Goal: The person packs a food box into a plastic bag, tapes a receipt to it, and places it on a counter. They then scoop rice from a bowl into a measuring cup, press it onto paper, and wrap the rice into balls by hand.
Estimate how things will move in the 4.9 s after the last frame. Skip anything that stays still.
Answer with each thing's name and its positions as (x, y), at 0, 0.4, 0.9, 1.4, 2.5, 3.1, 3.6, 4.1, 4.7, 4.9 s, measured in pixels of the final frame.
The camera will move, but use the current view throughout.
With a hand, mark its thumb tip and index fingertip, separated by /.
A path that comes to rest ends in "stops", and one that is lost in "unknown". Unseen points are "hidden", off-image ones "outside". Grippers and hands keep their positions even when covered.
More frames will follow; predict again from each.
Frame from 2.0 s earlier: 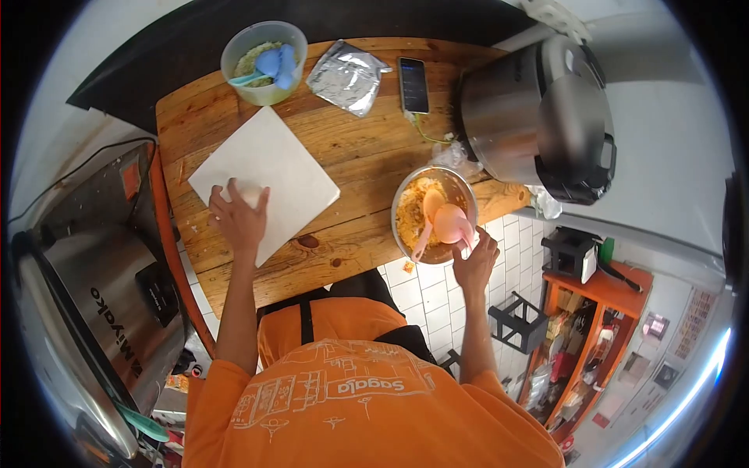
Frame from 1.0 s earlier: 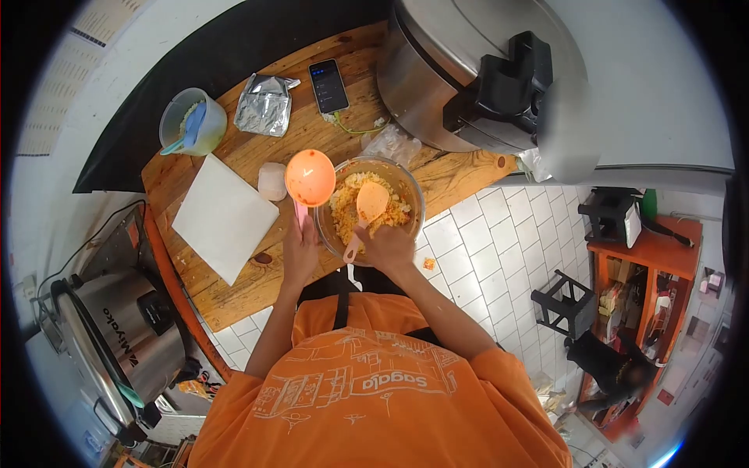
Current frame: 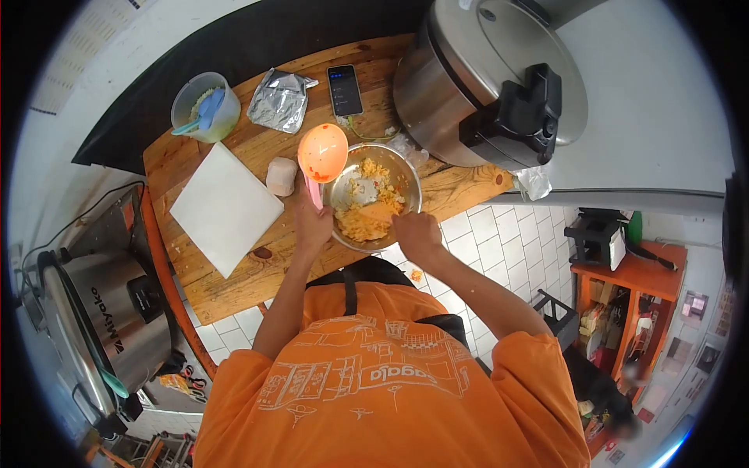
pink measuring cup: (323, 154) (338, 194) (348, 222) (339, 219) (325, 213) (216, 212) (381, 224) (370, 200) stops
peach rice paddle: (379, 214) (380, 210) (371, 237) (356, 225) (364, 212) (284, 255) stops
steel mixing bowl: (372, 198) (361, 210) stops
molded orange rice portion: hidden hidden hidden (344, 215) (322, 212) (206, 217) (214, 211) stops
left hand: (325, 203)/(312, 174) (328, 215)/(327, 195) (348, 244)/(344, 240) (333, 244)/(339, 244) (311, 263)/(317, 242) (218, 253)/(190, 238) (221, 266)/(220, 260) (219, 260)/(217, 256) stops
right hand: (405, 227)/(403, 222) (402, 212)/(400, 196) (378, 255)/(382, 255) (352, 259)/(352, 250) (355, 217)/(344, 220) (199, 222)/(197, 204) (359, 217)/(377, 213) (278, 219)/(268, 214) (270, 225)/(268, 220) (277, 225)/(271, 219)

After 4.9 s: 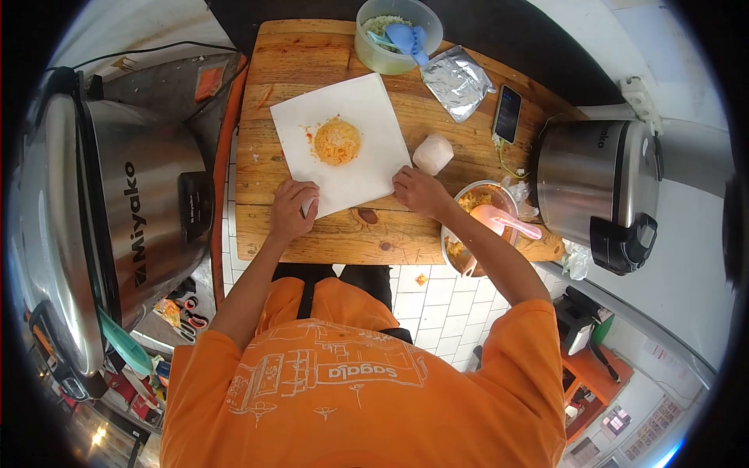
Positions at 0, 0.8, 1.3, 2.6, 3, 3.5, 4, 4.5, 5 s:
paper-wrapped rice ball: (433, 153) (433, 153) (433, 153) (433, 153) (433, 153) (433, 153) (432, 156) (329, 308) (480, 438)
white wrapping paper sheet: (342, 145) (341, 145) (340, 141) (326, 176) (324, 175) (333, 174) (298, 230) (361, 377) (482, 423)
molded orange rice portion: (336, 142) (336, 142) (336, 142) (336, 142) (322, 174) (331, 174) (294, 232) (364, 390) (489, 431)
left hand: (316, 199)/(316, 197) (367, 202)/(368, 196) (307, 196)/(318, 183) (292, 181)/(291, 156) (291, 190)/(297, 171) (319, 193)/(317, 181) (281, 213)/(281, 207) (362, 400)/(354, 393) (491, 436)/(486, 438)
right hand: (402, 196)/(400, 188) (402, 199)/(400, 190) (400, 178)/(393, 167) (325, 201)/(319, 181) (352, 183)/(355, 171) (324, 178)/(333, 169) (426, 144)/(460, 141) (350, 321)/(311, 305) (495, 438)/(475, 441)

